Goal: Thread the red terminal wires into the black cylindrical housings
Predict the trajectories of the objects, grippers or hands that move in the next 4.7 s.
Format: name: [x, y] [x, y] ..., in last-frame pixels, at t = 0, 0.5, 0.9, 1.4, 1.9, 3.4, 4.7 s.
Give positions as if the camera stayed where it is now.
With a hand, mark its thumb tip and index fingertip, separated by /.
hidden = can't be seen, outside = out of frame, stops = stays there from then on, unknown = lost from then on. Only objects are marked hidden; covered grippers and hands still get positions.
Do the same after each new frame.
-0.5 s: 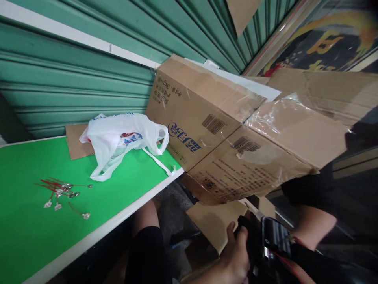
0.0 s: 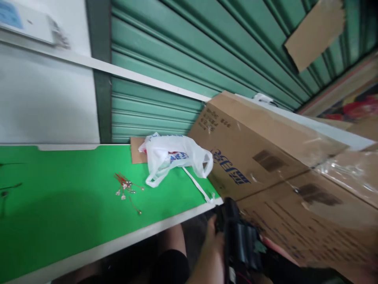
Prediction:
stack of black plastic housings: [200, 261] [72, 183] [61, 189] [53, 195] [37, 202] stops
black cylindrical housing: hidden [95, 151] [83, 161] [75, 170] [98, 155] [113, 164] [116, 179]

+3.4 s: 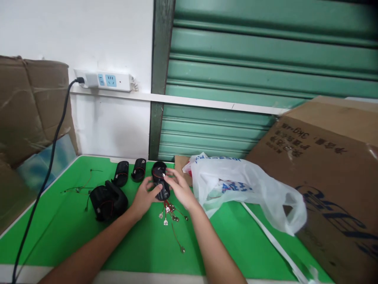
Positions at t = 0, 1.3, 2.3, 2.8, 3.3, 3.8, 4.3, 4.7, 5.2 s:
black cylindrical housing: [161, 181] [162, 198] [159, 184] [155, 180] stops
left hand: [164, 183]/[158, 179] [164, 187]/[166, 195] [153, 178]/[158, 171] [151, 176]/[155, 170] [155, 181]/[157, 173] [153, 181]/[156, 171] [153, 181]/[154, 171] [155, 180]/[155, 173] [155, 183]/[158, 175]
right hand: [165, 176]/[164, 170] [167, 173]/[164, 178] [166, 177]/[164, 170] [165, 177]/[165, 179] [165, 178]/[162, 177] [159, 186]/[158, 183] [160, 184]/[156, 186] [159, 185]/[154, 186] [161, 183]/[157, 184]

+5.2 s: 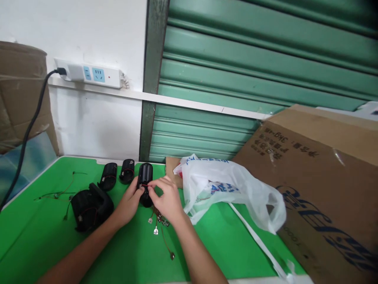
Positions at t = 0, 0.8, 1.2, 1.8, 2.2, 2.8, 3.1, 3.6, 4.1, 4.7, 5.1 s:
black cylindrical housing: [145, 184] [145, 185] [145, 185] [140, 182] [144, 186] [141, 183] [143, 185] [138, 181] [141, 184] [139, 182] [141, 184]
left hand: [145, 187]/[148, 178] [145, 186]/[143, 173] [146, 188]/[144, 174] [141, 183]/[139, 172] [143, 186]/[143, 175] [142, 185]/[143, 178] [144, 186]/[145, 177] [137, 183]/[138, 174] [143, 185]/[142, 176] stops
right hand: [151, 187]/[147, 188] [154, 187]/[150, 186] [156, 189]/[149, 182] [149, 195]/[158, 187] [159, 183]/[160, 183] [157, 183]/[156, 181] [160, 185]/[157, 181] [154, 186]/[157, 184] [159, 184]/[157, 184] [156, 188]/[153, 186] [154, 185]/[154, 184]

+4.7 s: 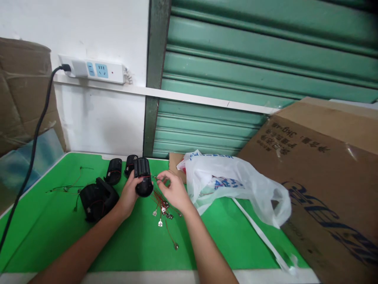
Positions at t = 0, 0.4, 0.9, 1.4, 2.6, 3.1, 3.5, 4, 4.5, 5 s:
black cylindrical housing: [143, 177] [146, 178] [144, 177] [140, 175] [151, 181] [150, 181] [144, 176] [149, 180] [150, 184] [150, 185]
left hand: [144, 177]/[144, 169] [145, 178]/[146, 170] [145, 175]/[143, 167] [144, 176]/[142, 167] [147, 175]/[151, 170] [149, 175]/[151, 170] [137, 172]/[141, 164] [143, 176]/[147, 167] [147, 178]/[149, 169] [146, 179]/[151, 172]
right hand: [160, 182]/[157, 180] [158, 180]/[158, 178] [159, 183]/[157, 184] [152, 192]/[154, 182] [162, 171]/[158, 166] [156, 179]/[156, 175] [166, 179]/[166, 185] [159, 176]/[162, 176] [156, 178]/[151, 175] [154, 183]/[149, 185]

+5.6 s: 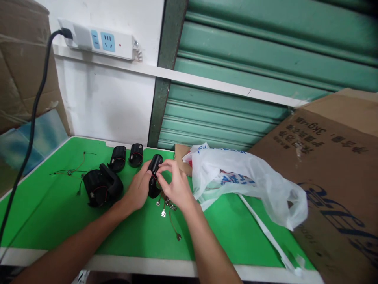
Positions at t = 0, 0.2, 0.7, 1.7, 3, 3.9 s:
left hand: [150, 168]/[157, 160] [150, 169]/[156, 159] [154, 173]/[157, 161] [157, 173]/[153, 154] [158, 172]/[151, 153] [158, 172]/[158, 155]
right hand: [160, 174]/[160, 164] [160, 173]/[160, 164] [161, 173]/[160, 164] [160, 172]/[165, 162] [162, 169]/[170, 161] [164, 170]/[169, 160]

